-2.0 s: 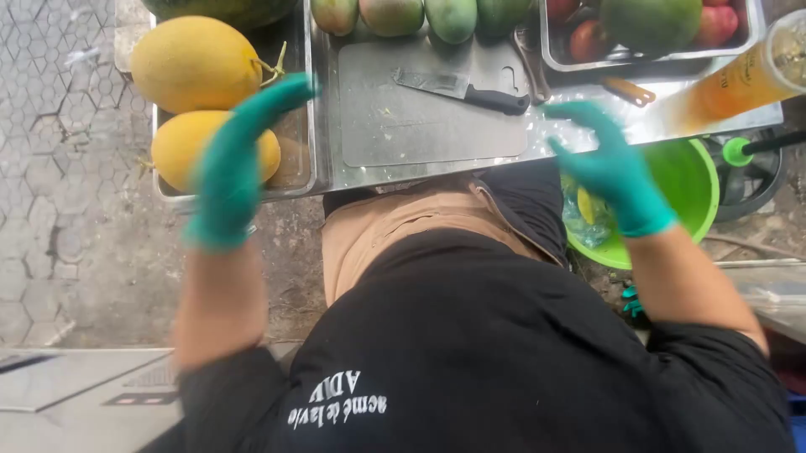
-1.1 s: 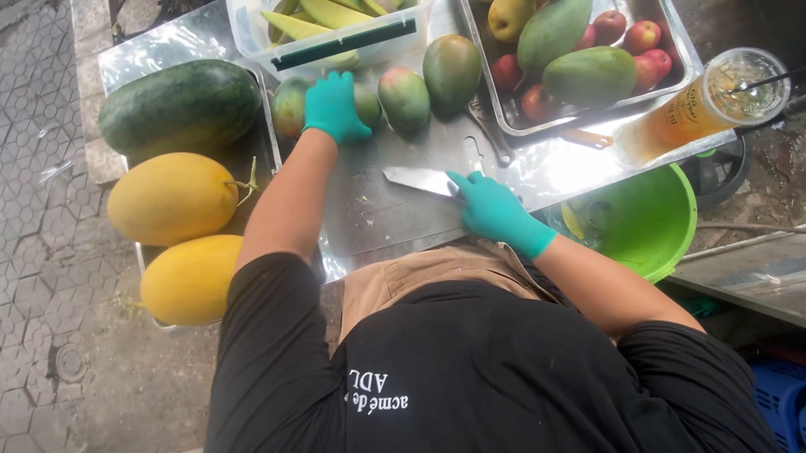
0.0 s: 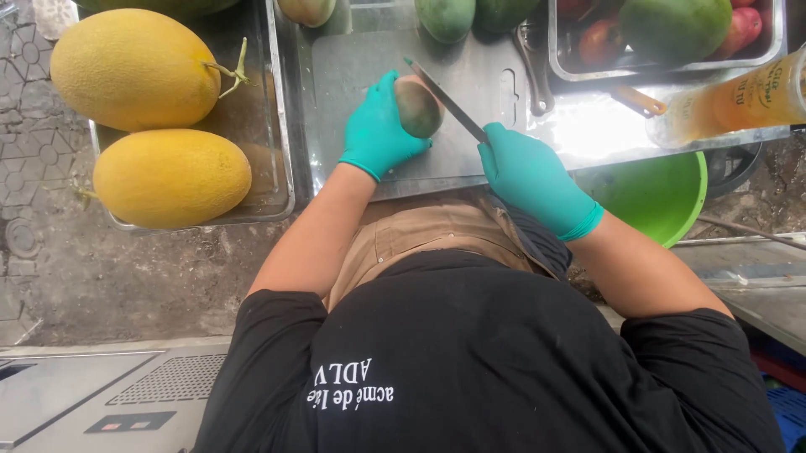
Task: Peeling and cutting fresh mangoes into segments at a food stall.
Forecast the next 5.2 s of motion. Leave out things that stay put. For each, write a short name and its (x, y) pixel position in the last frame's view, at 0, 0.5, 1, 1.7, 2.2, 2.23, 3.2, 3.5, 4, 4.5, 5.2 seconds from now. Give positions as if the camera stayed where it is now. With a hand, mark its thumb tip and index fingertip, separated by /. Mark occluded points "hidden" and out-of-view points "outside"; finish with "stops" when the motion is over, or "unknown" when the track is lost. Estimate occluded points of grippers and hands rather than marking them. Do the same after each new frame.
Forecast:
black-handled kitchen knife: (456, 111) (434, 86) (430, 83) (430, 81) (435, 86) (437, 85) (436, 56) (464, 78) (694, 225) (534, 154) (509, 146)
green-red mango: (413, 108) (419, 104) (417, 106) (422, 106) (428, 111) (428, 110) (421, 142) (407, 142) (409, 136) (402, 134) (415, 114)
round mango end slice: hidden hidden hidden hidden hidden hidden (466, 55) (487, 106) (639, 227) hidden hidden
left hand: (429, 141)/(392, 69) (432, 141)/(398, 81) (436, 142)/(396, 83) (435, 145)/(397, 83) (437, 144)/(402, 84) (437, 144)/(402, 84) (430, 175)/(408, 109) (416, 157)/(373, 98) (414, 167)/(379, 101) (406, 151)/(363, 102) (432, 107)/(397, 61)
right hand: (486, 147)/(487, 138) (469, 127)/(469, 117) (461, 115)/(463, 106) (460, 122)/(463, 114) (458, 125)/(462, 118) (458, 126)/(462, 118) (456, 98)/(464, 58) (489, 122)/(492, 95) (630, 240)/(659, 235) (558, 179)/(513, 199) (531, 161)/(492, 183)

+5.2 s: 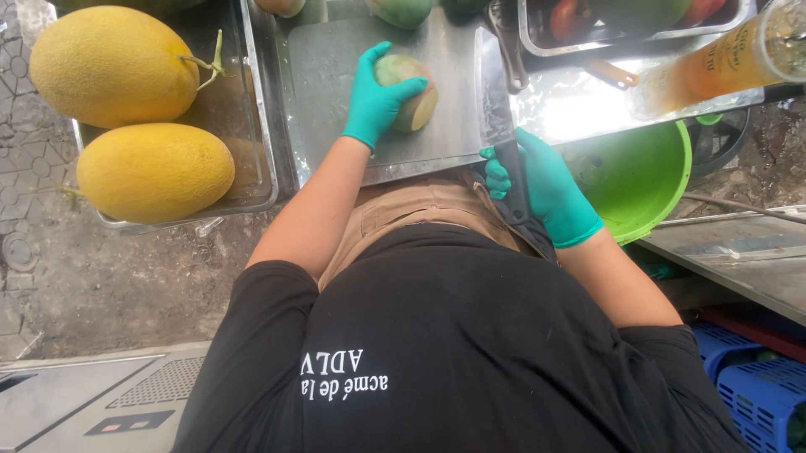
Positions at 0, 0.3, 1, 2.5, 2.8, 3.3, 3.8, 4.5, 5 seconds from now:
black-handled kitchen knife: (496, 111) (490, 110) (431, 112) (495, 120) (462, 120) (443, 99) (442, 103) (423, 103) (404, 93)
green-red mango: (405, 92) (409, 87) (409, 54) (454, 51) (426, 44) (404, 42) (404, 46) (408, 64) (396, 78)
left hand: (423, 86)/(386, 45) (394, 76)/(388, 53) (368, 7)/(439, 8) (409, 3)/(460, 1) (378, 14)/(427, 5) (343, 28)/(400, 4) (347, 26)/(392, 4) (357, 35)/(404, 19) (353, 51)/(398, 45)
right hand: (520, 129)/(484, 154) (515, 147)/(490, 168) (482, 162)/(477, 164) (536, 159)/(561, 160) (512, 156)/(535, 153) (501, 125)/(525, 121) (490, 122)/(512, 118) (466, 122)/(490, 117) (448, 117)/(464, 125)

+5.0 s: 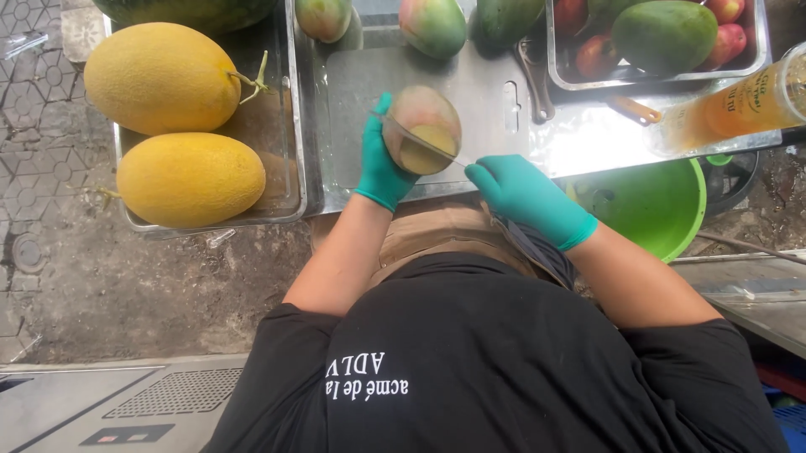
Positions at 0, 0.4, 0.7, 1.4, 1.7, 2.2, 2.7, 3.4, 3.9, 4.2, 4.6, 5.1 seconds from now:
black-handled kitchen knife: (432, 147) (451, 116) (448, 133) (445, 116) (448, 96) (438, 72) (448, 86) (468, 83) (467, 104) (442, 80) (412, 62) (394, 47)
green-red mango: (422, 130) (431, 125) (419, 129) (423, 112) (425, 102) (423, 90) (428, 89) (435, 94) (440, 94) (427, 83) (402, 78) (392, 71)
left hand: (384, 103)/(425, 99) (441, 141)/(408, 99) (431, 140)/(389, 94) (439, 104)/(396, 76) (442, 92)/(404, 82) (429, 73)/(398, 81) (440, 79)/(407, 68) (445, 95)/(429, 68) (455, 97)/(438, 71) (435, 79)/(416, 55) (392, 50)/(379, 49) (380, 55)/(367, 51)
right hand: (472, 173)/(485, 180) (481, 160)/(492, 198) (476, 160)/(481, 202) (464, 142)/(470, 161) (469, 117)/(480, 119) (445, 127)/(451, 120) (460, 112)/(467, 118) (514, 95)/(515, 98) (476, 138)/(485, 135) (446, 118)/(452, 112) (422, 112)/(429, 105) (408, 93)/(419, 88)

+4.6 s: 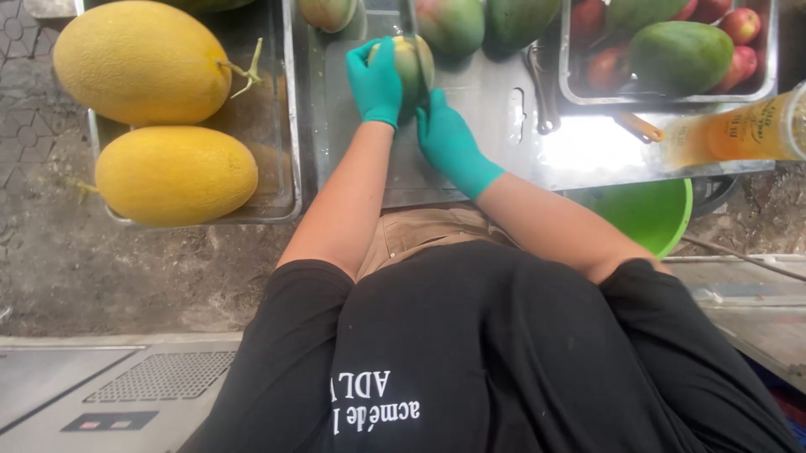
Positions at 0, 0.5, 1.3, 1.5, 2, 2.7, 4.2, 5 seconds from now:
black-handled kitchen knife: (417, 57) (401, 41) (435, 69) (433, 65) (454, 88) (446, 82) (446, 127) (536, 62)
green-red mango: (404, 72) (395, 64) (418, 84) (421, 83) (430, 100) (422, 73) (398, 93) (429, 130)
left hand: (396, 41)/(381, 38) (384, 47)/(369, 41) (427, 73)/(414, 54) (433, 75)/(422, 56) (441, 85)/(434, 66) (432, 61)/(419, 48) (386, 105)/(388, 75) (411, 128)/(405, 70)
right hand: (424, 111)/(432, 104) (413, 92)/(424, 87) (439, 97)/(447, 107) (443, 89)/(456, 111) (473, 110)/(485, 119) (456, 131)/(466, 124) (491, 181)/(494, 174) (500, 169)/(501, 124)

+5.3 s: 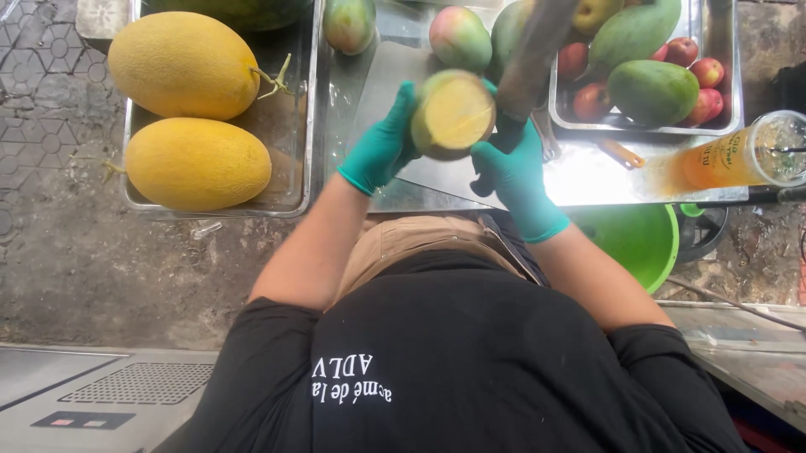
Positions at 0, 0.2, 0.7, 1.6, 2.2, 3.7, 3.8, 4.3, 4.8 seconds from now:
black-handled kitchen knife: (531, 65) (524, 73) (497, 125) (448, 164) (441, 166) (429, 119) (426, 114) (428, 116) (444, 148)
green-red mango: (452, 115) (434, 107) (414, 124) (439, 126) (429, 135) (424, 126) stops
left hand: (421, 99)/(456, 107) (380, 112)/(437, 90) (351, 92)/(407, 64) (396, 101)/(443, 90) (390, 107)/(433, 96) (429, 123)/(400, 100) (429, 124)/(400, 100) (433, 123)/(407, 99) (428, 117)/(405, 102)
right hand: (460, 159)/(471, 101) (459, 139)/(485, 95) (527, 158)/(507, 189) (491, 200)/(505, 198) (473, 195)/(486, 198) (446, 147)/(451, 183) (449, 145)/(451, 182) (445, 145)/(443, 179) (454, 167)/(465, 171)

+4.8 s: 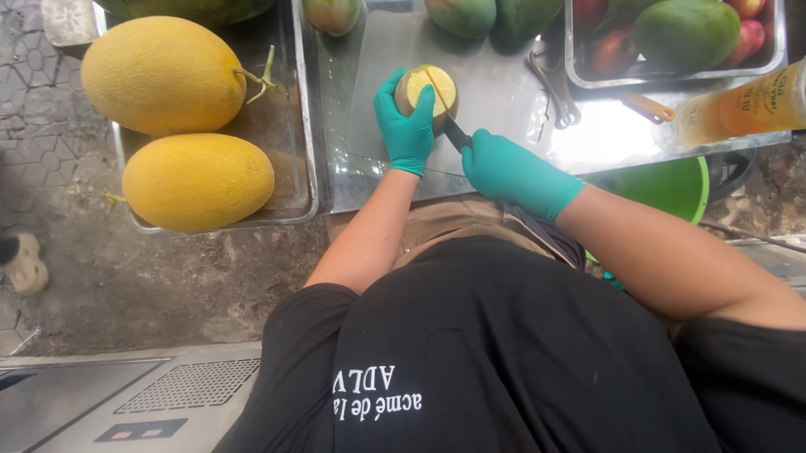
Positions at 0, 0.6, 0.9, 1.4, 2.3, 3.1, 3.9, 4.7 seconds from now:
black-handled kitchen knife: (450, 126) (439, 116) (450, 115) (464, 126) (449, 121) (451, 123) (459, 92) outside
green-red mango: (426, 97) (394, 105) (399, 107) (417, 113) (419, 110) (416, 125) (376, 91) (340, 75)
oval mango half: hidden (487, 80) (487, 80) (487, 80) (487, 80) (487, 80) (487, 80) (473, 60)
small mango offcut: hidden hidden hidden hidden hidden (491, 127) (478, 118) outside
left hand: (428, 91)/(400, 75) (370, 86)/(366, 70) (407, 115)/(370, 69) (420, 136)/(396, 85) (424, 132)/(395, 110) (417, 141)/(389, 98) (383, 108)/(365, 67) (456, 73)/(430, 25)
right hand: (462, 147)/(475, 149) (461, 153)/(466, 154) (473, 155)/(476, 163) (495, 163)/(497, 154) (474, 147)/(481, 137) (474, 159)/(481, 160) (493, 135)/(497, 101) (530, 12)/(527, 4)

